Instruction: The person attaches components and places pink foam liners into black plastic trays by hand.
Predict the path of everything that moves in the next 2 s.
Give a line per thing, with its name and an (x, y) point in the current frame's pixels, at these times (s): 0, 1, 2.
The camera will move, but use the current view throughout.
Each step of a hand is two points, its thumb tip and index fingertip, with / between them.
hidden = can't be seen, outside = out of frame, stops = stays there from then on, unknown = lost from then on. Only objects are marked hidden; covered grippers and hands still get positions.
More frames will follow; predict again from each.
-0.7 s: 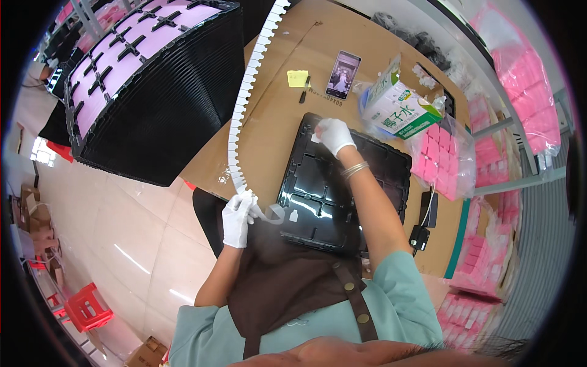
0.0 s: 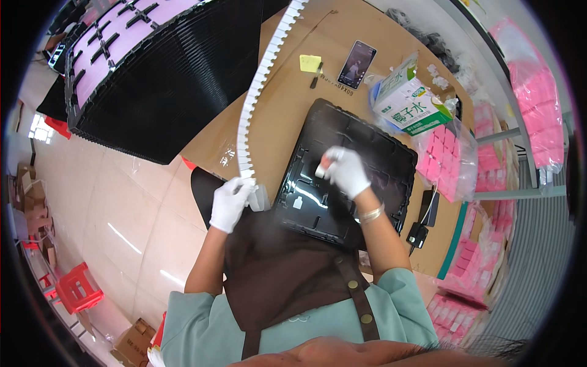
long white label strip: (251, 97) (284, 85) (313, 45)
small white tab: (320, 171) (425, 98) hidden
left hand: (252, 183)/(253, 188) (242, 181)/(227, 169) (264, 147)/(268, 146)
right hand: (328, 168)/(323, 166) (429, 101)/(428, 102) (453, 171)/(453, 167)

